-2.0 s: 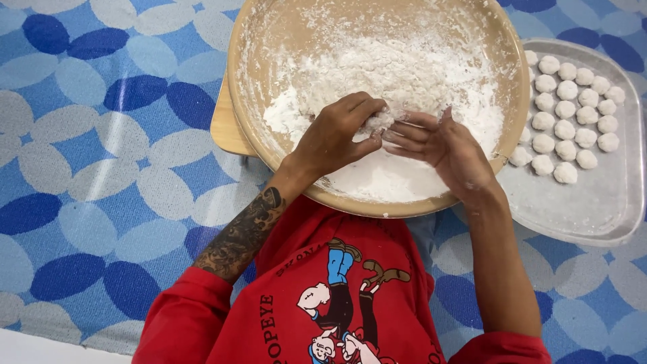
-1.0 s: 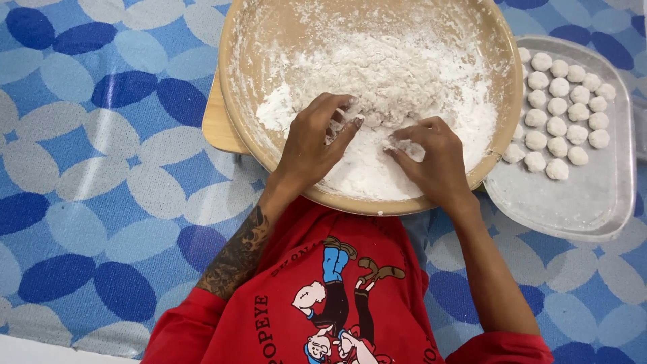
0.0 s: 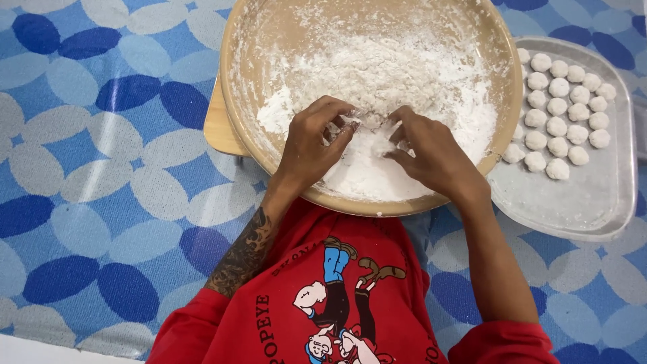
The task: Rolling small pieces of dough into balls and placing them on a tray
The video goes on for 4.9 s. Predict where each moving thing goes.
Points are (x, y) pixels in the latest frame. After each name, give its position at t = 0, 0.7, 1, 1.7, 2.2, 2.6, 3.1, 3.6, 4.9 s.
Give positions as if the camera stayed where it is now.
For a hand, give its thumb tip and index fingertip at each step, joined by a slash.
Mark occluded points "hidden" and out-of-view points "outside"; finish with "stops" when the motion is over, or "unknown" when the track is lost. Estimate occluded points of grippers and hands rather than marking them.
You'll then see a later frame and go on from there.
small white dough ball: (384, 145) (381, 140) (374, 141) (371, 146) (381, 131) (386, 129) (387, 132) (382, 135) (380, 134)
left hand: (352, 122)/(353, 111) (349, 124)/(351, 112) (350, 126)/(352, 113) (351, 130)/(352, 116) (370, 145)/(381, 119) (374, 138)/(378, 124) (375, 134)/(375, 124) (378, 143)/(378, 126) (374, 141)/(376, 126)
right hand: (396, 155)/(392, 127) (380, 147)/(376, 134) (377, 143)/(371, 133) (372, 155)/(369, 150) (381, 140)/(395, 122) (396, 131)/(405, 125) (388, 141)/(405, 122) (385, 149)/(403, 121) (386, 146)/(396, 131)

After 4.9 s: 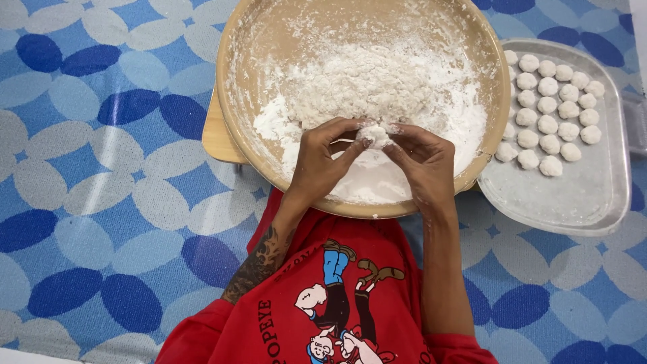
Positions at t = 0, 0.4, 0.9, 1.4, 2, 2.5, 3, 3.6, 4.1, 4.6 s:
small white dough ball: (374, 135) (380, 141) (379, 134) (382, 135) (378, 137) (380, 137) (382, 138) (383, 135) (380, 119) (380, 123)
left hand: (369, 142)/(370, 127) (371, 145)/(378, 127) (371, 145)/(372, 128) (374, 144)/(375, 125) (370, 146)/(371, 128) (372, 147)/(370, 134) (376, 151)/(373, 136) (374, 144)/(376, 125) (373, 132)/(373, 111) (378, 137)/(376, 104)
right hand: (380, 146)/(389, 132) (379, 147)/(395, 125) (381, 145)/(391, 129) (387, 140)/(397, 128) (383, 144)/(391, 133) (384, 143)/(398, 131) (385, 143)/(398, 128) (388, 141)/(392, 131) (383, 119)/(391, 113) (393, 120)/(398, 115)

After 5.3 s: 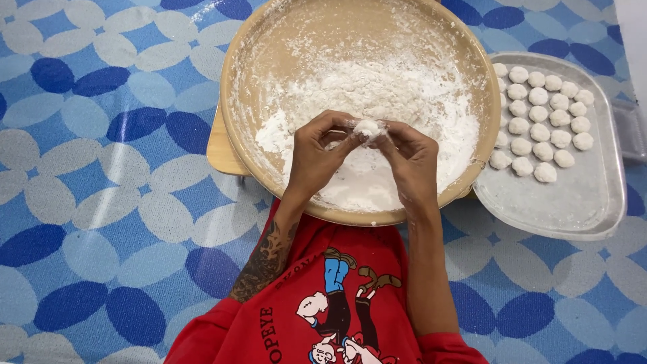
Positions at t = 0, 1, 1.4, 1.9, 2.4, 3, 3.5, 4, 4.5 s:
right hand: (374, 132)/(374, 125) (367, 137)/(376, 122) (368, 135)/(379, 122) (374, 134)/(377, 120) (372, 138)/(378, 120) (376, 133)/(380, 120) (375, 136)/(376, 122) (381, 134)/(375, 117) (368, 146)/(374, 123)

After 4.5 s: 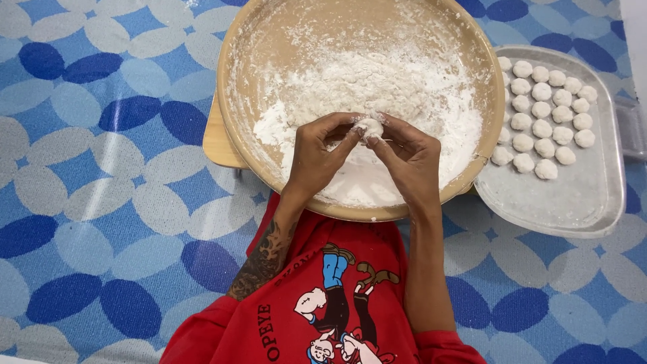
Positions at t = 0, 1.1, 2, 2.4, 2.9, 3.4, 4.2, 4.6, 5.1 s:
left hand: (361, 131)/(362, 120) (365, 135)/(361, 115) (373, 148)/(365, 109) (366, 136)/(362, 116) stops
right hand: (371, 141)/(377, 117) (380, 133)/(383, 119) (384, 131)/(382, 117) (389, 141)/(375, 117) (374, 142)/(376, 120) (368, 146)/(373, 122) (377, 138)/(376, 124) (377, 142)/(378, 121) (386, 136)/(381, 121)

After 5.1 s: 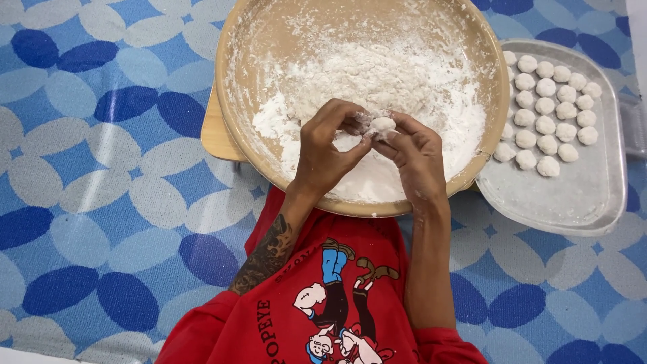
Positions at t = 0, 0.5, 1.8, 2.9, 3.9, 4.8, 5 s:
small white dough ball: (381, 126) (383, 128) (368, 114) (360, 154) (370, 152) (370, 150) (373, 143)
left hand: (371, 131)/(363, 112) (374, 138)/(373, 117) (365, 128)/(350, 101) (344, 110)/(341, 95) (348, 119)/(348, 102) stops
right hand: (389, 132)/(385, 116) (389, 134)/(380, 115) (388, 130)/(399, 99) (362, 163)/(360, 148) (375, 147)/(374, 141) (373, 156)/(368, 145) (377, 144)/(373, 136)

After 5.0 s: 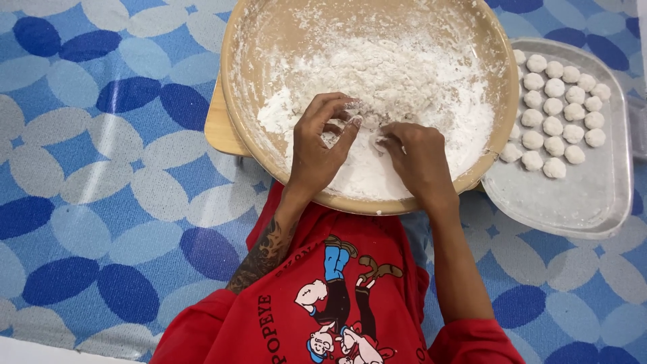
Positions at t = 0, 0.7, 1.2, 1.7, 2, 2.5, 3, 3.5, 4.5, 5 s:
small white dough ball: (380, 141) (380, 144) (382, 144) (382, 144) (374, 143) (373, 145) (386, 129) (381, 137) stops
left hand: (358, 119)/(357, 100) (360, 123)/(359, 106) (360, 125)/(361, 107) (360, 125)/(361, 109) (362, 127)/(363, 110) (365, 132)/(364, 116) (376, 140)/(374, 123) (380, 150)/(373, 126) (371, 140)/(370, 127) (372, 140)/(373, 122)
right hand: (384, 142)/(380, 133) (384, 157)/(380, 133) (377, 150)/(380, 135) (385, 148)/(381, 136) (375, 148)/(374, 138) (378, 154)/(376, 138) (387, 136)/(401, 127) (386, 139)/(398, 130) stops

